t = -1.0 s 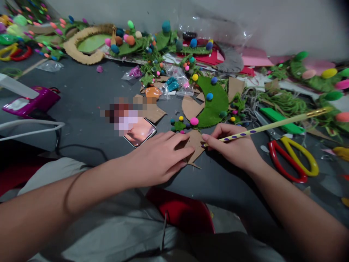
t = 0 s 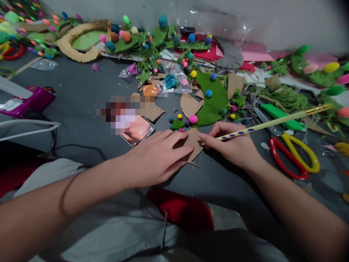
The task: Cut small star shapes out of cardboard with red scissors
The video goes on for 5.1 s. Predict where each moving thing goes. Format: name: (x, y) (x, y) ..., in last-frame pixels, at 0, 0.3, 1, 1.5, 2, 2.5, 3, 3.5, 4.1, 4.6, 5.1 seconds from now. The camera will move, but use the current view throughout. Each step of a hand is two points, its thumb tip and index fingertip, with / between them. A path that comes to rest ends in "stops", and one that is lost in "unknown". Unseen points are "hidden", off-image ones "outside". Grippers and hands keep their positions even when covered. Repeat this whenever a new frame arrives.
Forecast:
yellow pencil with purple dots: (264, 125) (266, 124) (269, 128) (261, 122) (259, 120) (259, 120) (262, 121) (250, 128) stops
left hand: (184, 160)/(191, 151) (181, 160)/(191, 152) (179, 144)/(191, 147) (179, 144)/(190, 147) (180, 144)/(191, 147) (180, 143)/(191, 148) (180, 147)/(190, 147) (179, 151)/(195, 151) (174, 136)/(192, 142) (169, 132)/(190, 144) (167, 133)/(190, 143)

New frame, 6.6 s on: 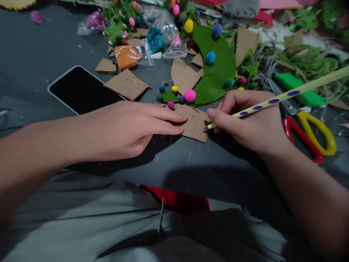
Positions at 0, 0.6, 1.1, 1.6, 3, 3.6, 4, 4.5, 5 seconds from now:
yellow pencil with purple dots: (281, 98) (291, 102) (283, 106) (287, 102) (272, 104) (269, 116) (275, 116) (274, 114) (275, 113)
cardboard piece with star outlines: (192, 123) (192, 123) (187, 122) (187, 123) (187, 131) (183, 130) stops
left hand: (151, 124)/(184, 132) (148, 138)/(187, 137) (148, 134)/(179, 132) (146, 143)/(176, 137) (157, 164)/(185, 151) (158, 180)/(191, 155) (157, 181)/(190, 156) (156, 183)/(189, 156) (153, 181)/(189, 155)
right hand: (201, 116)/(220, 125) (223, 88)/(219, 100) (206, 108)/(205, 127) (207, 104)/(220, 113) (196, 116)/(215, 125) (186, 133)/(209, 140) (190, 131)/(210, 141) (190, 135)/(209, 143) (189, 136)/(209, 144)

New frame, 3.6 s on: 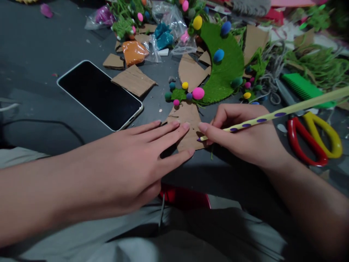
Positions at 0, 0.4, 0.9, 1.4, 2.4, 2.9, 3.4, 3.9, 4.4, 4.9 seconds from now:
right hand: (192, 130)/(214, 137) (196, 128)/(215, 138) (195, 132)/(214, 140) (195, 133)/(214, 142) (190, 137)/(209, 144) (190, 135)/(211, 143) (194, 135)/(210, 144) (192, 136)/(211, 143) (195, 135)/(213, 142) (195, 135)/(213, 142)

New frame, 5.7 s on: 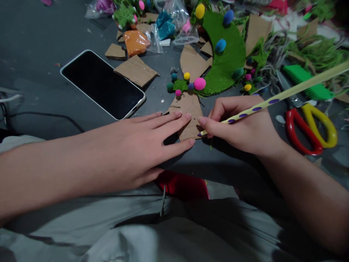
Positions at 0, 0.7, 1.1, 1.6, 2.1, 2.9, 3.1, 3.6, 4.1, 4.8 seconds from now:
yellow pencil with purple dots: (275, 99) (285, 133) (255, 128) (255, 142) (311, 104) (273, 101) (273, 102) (274, 100) (273, 100) (271, 104)
cardboard piece with star outlines: (189, 116) (192, 127) (196, 136) (194, 133) (195, 110) (193, 111) stops
left hand: (161, 166)/(194, 144) (166, 173)/(194, 151) (172, 182)/(193, 162) (177, 166)/(187, 134) (171, 161)/(184, 131) (173, 180)/(193, 129) (173, 184)/(192, 129) (169, 151)/(189, 130) (168, 149)/(189, 130) (169, 147)/(191, 129)
right hand: (193, 125)/(212, 131) (209, 105)/(194, 101) (204, 106)/(191, 89) (202, 116)/(204, 105) (229, 84)/(212, 96) (197, 110)/(210, 119) (198, 111)/(211, 119) (196, 113)/(211, 119) (195, 114)/(211, 121) (189, 115)/(207, 121)

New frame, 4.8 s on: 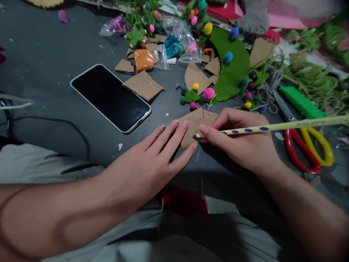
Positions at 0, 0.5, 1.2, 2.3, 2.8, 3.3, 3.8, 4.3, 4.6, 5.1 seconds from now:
left hand: (171, 160)/(194, 143) (172, 159)/(195, 142) (172, 160)/(195, 142) (170, 159)/(195, 143) (164, 160)/(196, 144) stops
right hand: (193, 131)/(211, 137) (195, 131)/(210, 140) (197, 132)/(210, 139) (199, 132)/(212, 140) (200, 130)/(214, 138) (199, 131)/(212, 140) (200, 128)/(214, 138) (199, 130)/(213, 139) (202, 125)/(214, 135) (200, 125)/(213, 134)

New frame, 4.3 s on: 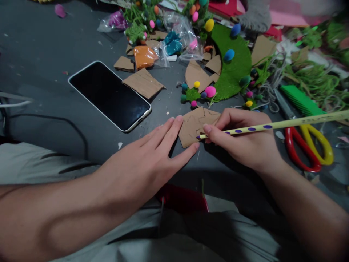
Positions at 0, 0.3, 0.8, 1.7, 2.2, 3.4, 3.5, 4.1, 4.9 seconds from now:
yellow pencil with purple dots: (275, 125) (277, 125) (277, 125) (281, 126) (277, 130) (267, 131) stops
cardboard piece with star outlines: (196, 125) (197, 126) (197, 126) (197, 125) (203, 126) (237, 147) (231, 161) (204, 82) (206, 42)
scissors with red and yellow handles: (298, 133) (298, 133) (298, 133) (298, 133) (298, 133) (298, 133) (298, 133) (299, 137) (323, 150)
left hand: (164, 158)/(196, 142) (165, 159)/(197, 143) (164, 158)/(197, 143) (166, 164)/(196, 144) (190, 155)/(181, 132) (237, 151)/(231, 128) (228, 158)/(231, 137) (211, 85)/(205, 70) (211, 47)/(199, 31)
right hand: (200, 128)/(215, 138) (204, 124)/(216, 134) (201, 124)/(215, 133) (203, 125)/(217, 135) (260, 99)/(250, 93) (261, 152)/(243, 130) (263, 150)/(246, 147) (302, 139)/(330, 140) (304, 156)/(305, 152)

